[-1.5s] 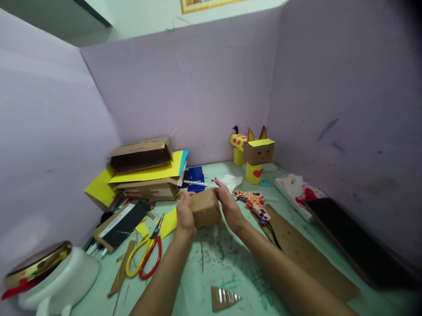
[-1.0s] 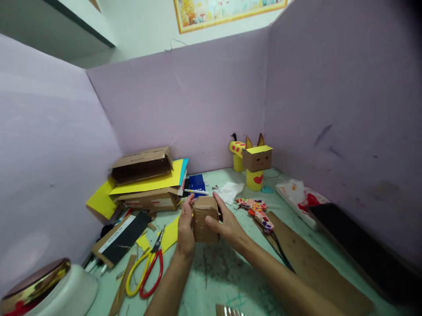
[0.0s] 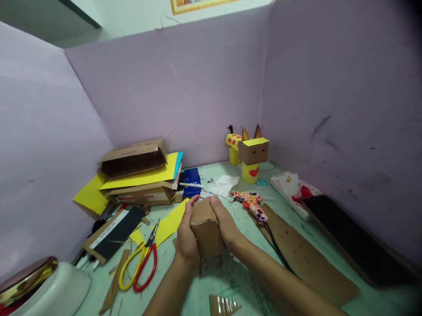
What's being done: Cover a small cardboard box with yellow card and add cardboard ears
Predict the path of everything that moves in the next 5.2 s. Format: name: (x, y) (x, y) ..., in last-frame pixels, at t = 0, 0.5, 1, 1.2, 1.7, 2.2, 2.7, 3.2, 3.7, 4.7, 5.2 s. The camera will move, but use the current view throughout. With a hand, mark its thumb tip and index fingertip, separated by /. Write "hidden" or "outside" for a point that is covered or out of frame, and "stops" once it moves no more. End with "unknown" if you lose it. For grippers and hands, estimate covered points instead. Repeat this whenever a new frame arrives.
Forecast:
small cardboard box: (207, 228) (204, 229) (212, 227) (212, 225) (208, 223) (208, 224) (208, 224) (210, 216) (211, 216) (205, 223) (205, 219)
left hand: (189, 200)/(196, 195) (191, 203)/(197, 202) (205, 221)/(198, 197) (209, 225)/(193, 199) (189, 204)/(194, 198) (173, 204)/(174, 202) (183, 206)/(188, 210) (180, 204)/(190, 210) (188, 207)/(190, 202) (201, 241)/(193, 203) (201, 230)/(193, 204)
right hand: (212, 195)/(204, 205) (206, 198)/(198, 204) (231, 232)/(214, 205) (215, 221)/(210, 195) (212, 195)/(203, 200) (209, 233)/(210, 195) (204, 241)/(217, 206) (220, 226)/(218, 195) (222, 228)/(217, 196) (215, 242)/(211, 199) (214, 242)/(211, 198)

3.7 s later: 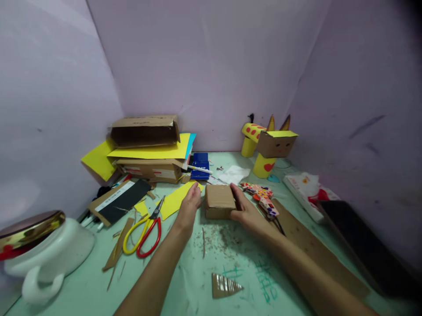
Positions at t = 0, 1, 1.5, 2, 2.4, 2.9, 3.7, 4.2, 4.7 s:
small cardboard box: (220, 201) (215, 206) (214, 202) (214, 203) (213, 202) (212, 203) (216, 198) (215, 197) (235, 187)
left hand: (200, 187)/(199, 183) (210, 222)/(204, 184) (211, 212)/(202, 186) (211, 211)/(201, 186) (212, 212)/(200, 186) (212, 214)/(200, 186) (214, 206)/(201, 184) (215, 214)/(196, 182) (221, 201)/(209, 179)
right hand: (231, 214)/(229, 183) (223, 226)/(223, 184) (222, 226)/(223, 183) (221, 226)/(223, 183) (220, 223)/(223, 182) (223, 226)/(223, 182) (230, 209)/(222, 183) (227, 210)/(220, 187) (249, 189)/(231, 178)

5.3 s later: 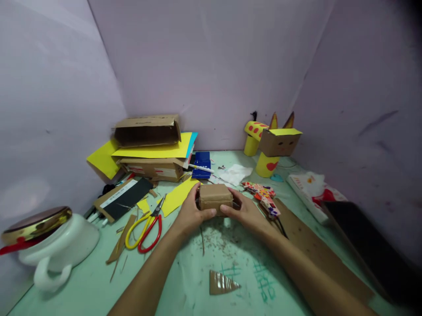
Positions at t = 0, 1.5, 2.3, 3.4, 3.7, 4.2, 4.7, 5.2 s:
small cardboard box: (216, 198) (213, 196) (219, 199) (226, 199) (220, 206) (219, 206) (225, 211) (225, 211)
yellow card strip: (177, 197) (177, 197) (177, 197) (177, 197) (177, 197) (177, 197) (185, 187) (223, 197)
left hand: (216, 211)/(201, 182) (211, 210)/(198, 181) (219, 212)/(203, 184) (219, 209)/(203, 177) (203, 194)/(197, 208) (168, 201)/(170, 194) (171, 196)/(175, 199) (196, 213)/(210, 212)
right hand: (220, 206)/(220, 186) (230, 199)/(226, 191) (240, 198)/(236, 203) (224, 204)/(230, 182) (217, 213)/(227, 185) (228, 195)/(230, 187) (238, 191)/(240, 182) (242, 183)/(238, 186)

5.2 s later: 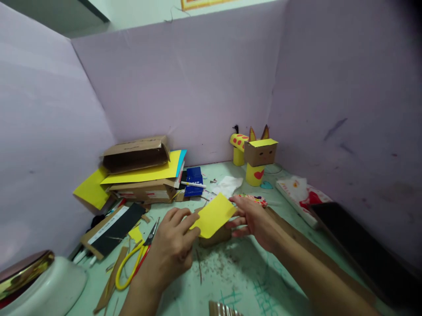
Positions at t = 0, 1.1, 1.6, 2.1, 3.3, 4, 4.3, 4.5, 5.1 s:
yellow card strip: (213, 216) (200, 219) (200, 222) (202, 224) (209, 220) stops
left hand: (188, 237)/(201, 234) (182, 215)/(182, 215) (185, 219)/(183, 220) unknown
right hand: (230, 198)/(228, 201) (227, 211)/(233, 215) (227, 214)/(233, 218) (227, 215)/(232, 219) (225, 218)/(228, 223) stops

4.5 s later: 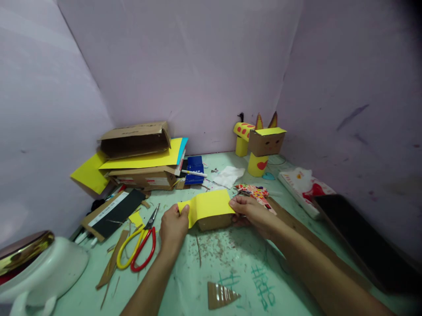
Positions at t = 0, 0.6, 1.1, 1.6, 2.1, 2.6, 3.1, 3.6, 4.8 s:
yellow card strip: (209, 205) (210, 206) (210, 205) (214, 214) (217, 223) (226, 202) (231, 194) (236, 186) (222, 208)
scissors with red and yellow handles: (139, 242) (139, 242) (139, 242) (139, 242) (139, 242) (147, 232) (136, 225) (191, 229) (196, 236)
left hand: (185, 206)/(184, 217) (189, 209)/(188, 216) (188, 209)/(188, 215) (183, 202)/(181, 212) (188, 203)/(184, 211) (140, 244)/(145, 235) (147, 217)/(138, 212) (200, 230)/(198, 216) (205, 244)/(207, 233)
right hand: (227, 204)/(230, 207) (225, 206)/(229, 210) (229, 202)/(233, 198) (232, 172)/(230, 170) (213, 216)/(216, 218) (228, 197)/(230, 201) (235, 191)/(233, 191) (244, 184)/(248, 177) (229, 200)/(232, 190)

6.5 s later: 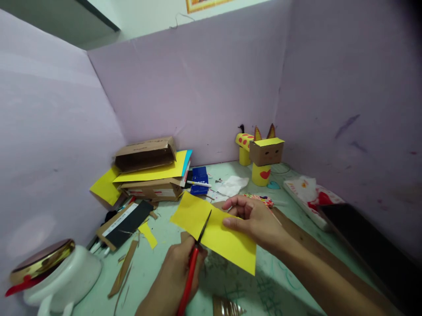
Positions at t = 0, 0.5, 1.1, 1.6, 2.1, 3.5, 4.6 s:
yellow card strip: (216, 229) (216, 228) (217, 231) (219, 232) (228, 234) (216, 209) (217, 216)
scissors with red and yellow handles: (196, 247) (198, 247) (197, 249) (196, 248) (151, 237) (148, 239) (148, 239)
left hand: (204, 251)/(203, 259) (203, 250)/(193, 266) (203, 254)/(197, 266) (208, 252)/(198, 265) (153, 230)/(148, 234) (204, 210)/(198, 212) (203, 214)/(201, 219)
right hand: (222, 223)/(224, 211) (223, 222)/(226, 210) (222, 224)/(224, 213) (221, 225)/(223, 213) (223, 216)/(223, 214) (225, 204)/(227, 197) (230, 210)/(229, 201)

